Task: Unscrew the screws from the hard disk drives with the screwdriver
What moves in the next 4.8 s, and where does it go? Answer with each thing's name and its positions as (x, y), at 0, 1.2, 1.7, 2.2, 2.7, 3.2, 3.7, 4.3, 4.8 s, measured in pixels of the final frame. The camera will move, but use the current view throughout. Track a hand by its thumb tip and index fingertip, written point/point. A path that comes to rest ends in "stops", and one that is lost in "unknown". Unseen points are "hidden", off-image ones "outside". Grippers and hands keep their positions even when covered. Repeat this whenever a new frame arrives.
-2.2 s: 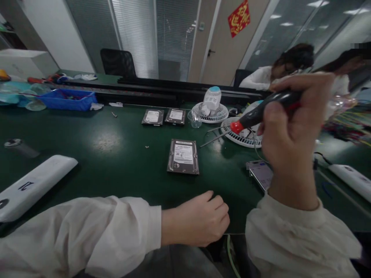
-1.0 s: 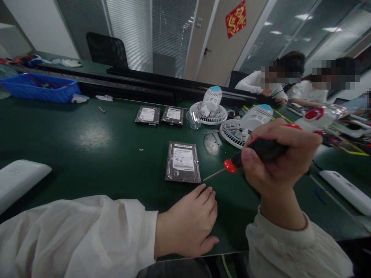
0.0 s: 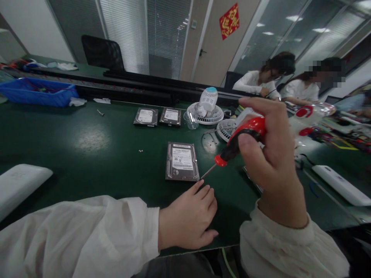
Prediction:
red and black screwdriver: (233, 148) (233, 152) (234, 150) (237, 152) (231, 153) (234, 151) (236, 152) (238, 154) (236, 149)
right hand: (237, 136)/(234, 107) (242, 142)/(229, 122) (237, 134)/(232, 115) (254, 141)/(246, 120) (239, 148)/(230, 124) (238, 136)/(233, 119) (244, 138)/(233, 117) (239, 140)/(241, 120) (251, 141)/(247, 123)

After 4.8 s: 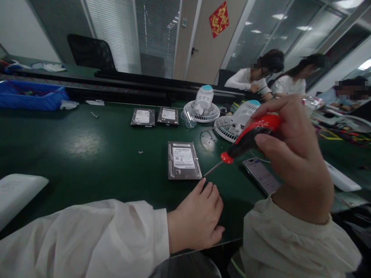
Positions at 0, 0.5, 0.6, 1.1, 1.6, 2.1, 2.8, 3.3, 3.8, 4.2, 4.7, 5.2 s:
right hand: (253, 137)/(249, 120) (249, 138)/(244, 124) (246, 138)/(245, 122) (249, 140)/(250, 117) (247, 132)/(237, 106) (240, 133)/(238, 109) (244, 130)/(241, 118) (239, 136)/(240, 123) (249, 139)/(239, 120) (255, 135)/(241, 117) (248, 135)/(249, 124) (245, 133)/(246, 123)

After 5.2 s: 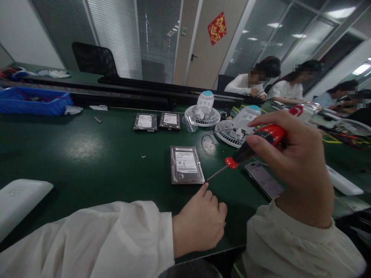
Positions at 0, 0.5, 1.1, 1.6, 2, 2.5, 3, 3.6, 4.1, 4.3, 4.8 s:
right hand: (248, 139)/(249, 129) (255, 143)/(246, 125) (260, 142)/(250, 128) (256, 144)/(242, 117) (254, 143)/(244, 115) (246, 142)/(244, 115) (248, 144)/(255, 116) (247, 144)/(250, 115) (246, 143)/(248, 123) (255, 143)/(245, 126) (251, 146)/(242, 120)

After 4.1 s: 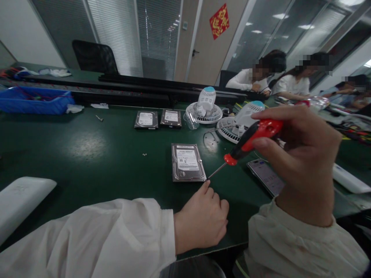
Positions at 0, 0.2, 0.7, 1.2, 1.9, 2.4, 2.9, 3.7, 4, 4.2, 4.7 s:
right hand: (249, 139)/(251, 118) (258, 140)/(247, 122) (254, 143)/(245, 116) (246, 141)/(247, 113) (248, 142)/(251, 113) (260, 136)/(256, 110) (268, 138)/(256, 106) (255, 146)/(244, 118) (249, 141)/(250, 114) (249, 139)/(250, 107) (249, 136)/(256, 104)

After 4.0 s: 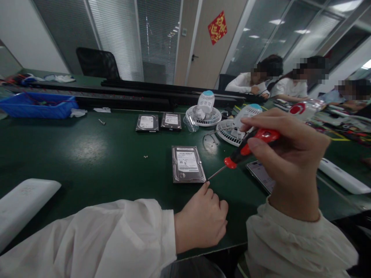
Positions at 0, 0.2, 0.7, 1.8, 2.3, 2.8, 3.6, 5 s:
right hand: (245, 143)/(244, 118) (244, 141)/(244, 111) (245, 138)/(249, 109) (237, 145)/(260, 104) (245, 141)/(251, 117) (252, 138)/(260, 107) (250, 143)/(250, 119) (246, 142)/(240, 122)

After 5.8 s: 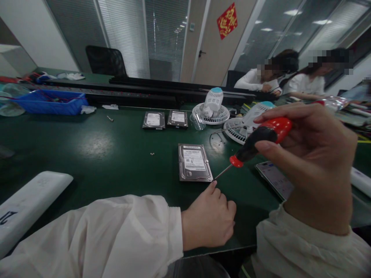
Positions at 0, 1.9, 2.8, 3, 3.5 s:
red and black screwdriver: (250, 150) (324, 175) (285, 201) stops
left hand: (236, 223)/(226, 210) (230, 206)/(226, 205) (216, 184)/(213, 177) (214, 184)/(210, 178) (213, 182)/(207, 178)
right hand: (250, 146)/(263, 115) (345, 174)/outside (313, 202)/(333, 198) (314, 203)/(334, 199) (314, 203)/(336, 199)

